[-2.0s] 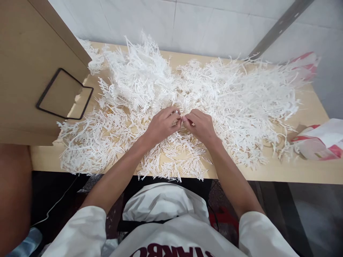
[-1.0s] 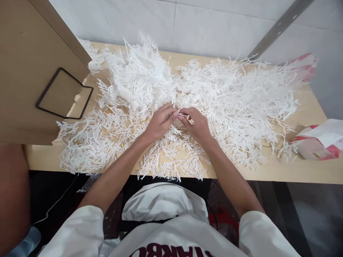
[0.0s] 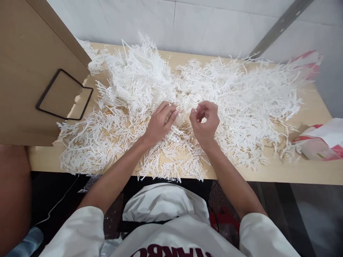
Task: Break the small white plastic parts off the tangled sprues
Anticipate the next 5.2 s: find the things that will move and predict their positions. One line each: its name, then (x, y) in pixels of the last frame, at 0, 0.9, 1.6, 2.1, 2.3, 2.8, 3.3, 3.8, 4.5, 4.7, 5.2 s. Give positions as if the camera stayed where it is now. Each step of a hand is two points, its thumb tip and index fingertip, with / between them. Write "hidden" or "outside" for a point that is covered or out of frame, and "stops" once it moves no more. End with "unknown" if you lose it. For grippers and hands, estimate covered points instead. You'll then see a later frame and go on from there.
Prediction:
left hand: (177, 113)/(177, 114) (175, 117)/(174, 117) (175, 109)/(174, 111) (177, 120)/(177, 118) (176, 118)/(175, 117) (173, 113)/(170, 114) (175, 109)/(175, 109) (182, 117)/(175, 99) (180, 117)/(178, 113) (180, 118)/(177, 118) (180, 117)/(176, 119)
right hand: (193, 111)/(195, 109) (181, 118)/(183, 123) (190, 110)/(190, 105) (181, 120)/(185, 124) (180, 118)/(183, 121) (186, 120)/(184, 122) (211, 104)/(210, 96) (179, 117)/(179, 114) (184, 115)/(185, 117) (183, 114)/(185, 120) (182, 114)/(184, 120)

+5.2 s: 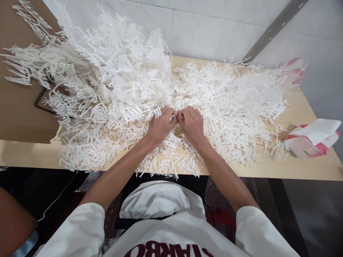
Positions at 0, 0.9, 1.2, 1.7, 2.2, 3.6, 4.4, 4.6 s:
left hand: (177, 116)/(173, 118) (178, 116)/(174, 117) (171, 112)/(169, 113) (177, 114)/(177, 111) (179, 116)/(174, 108) (177, 115)/(177, 115) stops
right hand: (180, 112)/(181, 118) (181, 112)/(184, 120) (184, 112)/(185, 121) (189, 109)/(188, 102) (180, 115)/(180, 113) (178, 114)/(180, 113) (181, 112)/(182, 117) (178, 114)/(178, 112)

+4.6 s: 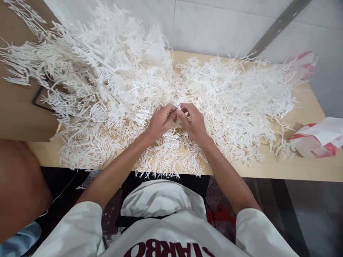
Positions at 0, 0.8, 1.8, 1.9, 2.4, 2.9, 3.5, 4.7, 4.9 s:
small white plastic sprue branch: (178, 108) (180, 114) (181, 113) (181, 113) (182, 112) (179, 111) (179, 118) (180, 111) (179, 110)
right hand: (179, 112)/(179, 110) (181, 113)/(185, 119) (184, 112)/(187, 120) (184, 112)/(187, 120) (192, 107)/(190, 112) (181, 113)/(180, 114) (187, 113)/(188, 118) (181, 111)/(183, 114) (181, 111)/(179, 111)

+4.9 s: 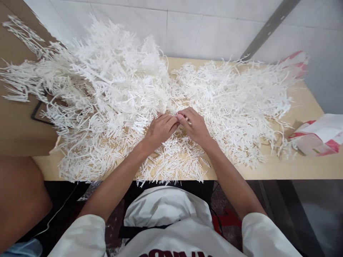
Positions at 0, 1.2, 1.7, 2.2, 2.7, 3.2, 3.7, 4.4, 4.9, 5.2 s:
small white plastic sprue branch: (177, 116) (176, 113) (172, 113) (185, 110) (184, 112) (179, 117) (178, 114) (178, 115) (180, 109) (178, 113)
left hand: (178, 122)/(174, 125) (174, 115)/(176, 112) (156, 105)/(161, 115) (176, 115)/(175, 105) (180, 120)/(181, 111) (180, 122)/(183, 113) (177, 117)/(175, 116) (176, 120)/(176, 118) (172, 114)/(174, 112) (178, 119)/(180, 116)
right hand: (179, 116)/(177, 117) (193, 108)/(192, 98) (177, 119)/(176, 107) (195, 108)/(190, 106) (187, 114)/(186, 108) (180, 122)/(180, 120) (183, 115)/(181, 111) (180, 119)/(180, 117) (191, 111)/(189, 106) (180, 118)/(177, 116)

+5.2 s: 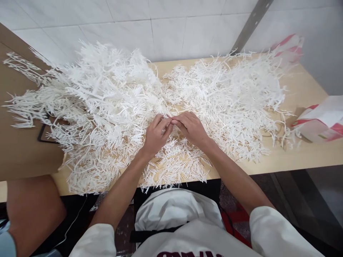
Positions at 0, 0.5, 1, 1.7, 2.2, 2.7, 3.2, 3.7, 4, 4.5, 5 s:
left hand: (172, 125)/(173, 121) (171, 125)/(172, 123) (174, 126)/(174, 125) (168, 121)/(169, 118) (169, 124)/(172, 120) (163, 119)/(164, 118) (162, 122)/(157, 107) (164, 119)/(164, 113) (165, 123)/(170, 116) (171, 125)/(171, 121) (172, 125)/(172, 122)
right hand: (173, 123)/(171, 121) (172, 124)/(174, 124) (175, 125)/(176, 128) (171, 125)/(170, 118) (172, 125)/(170, 122) (178, 123)/(174, 122) (176, 118)/(176, 111) (173, 122)/(173, 114) (175, 122)/(173, 120) (169, 129)/(169, 118) (174, 122)/(174, 119)

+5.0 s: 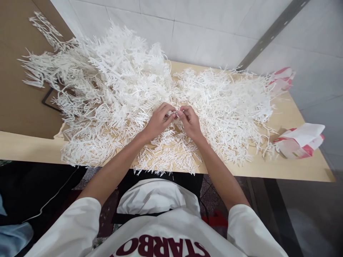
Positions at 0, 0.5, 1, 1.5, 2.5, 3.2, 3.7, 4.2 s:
left hand: (176, 115)/(177, 113) (176, 116)/(174, 117) (177, 114)/(173, 118) (176, 113)/(179, 110) (175, 109)/(175, 115) stops
right hand: (179, 113)/(179, 111) (177, 115)/(178, 117) (182, 113)/(182, 116) (183, 109)/(182, 103) (184, 108)/(182, 116) (178, 111)/(178, 118) (185, 106)/(180, 115) (180, 110)/(176, 120)

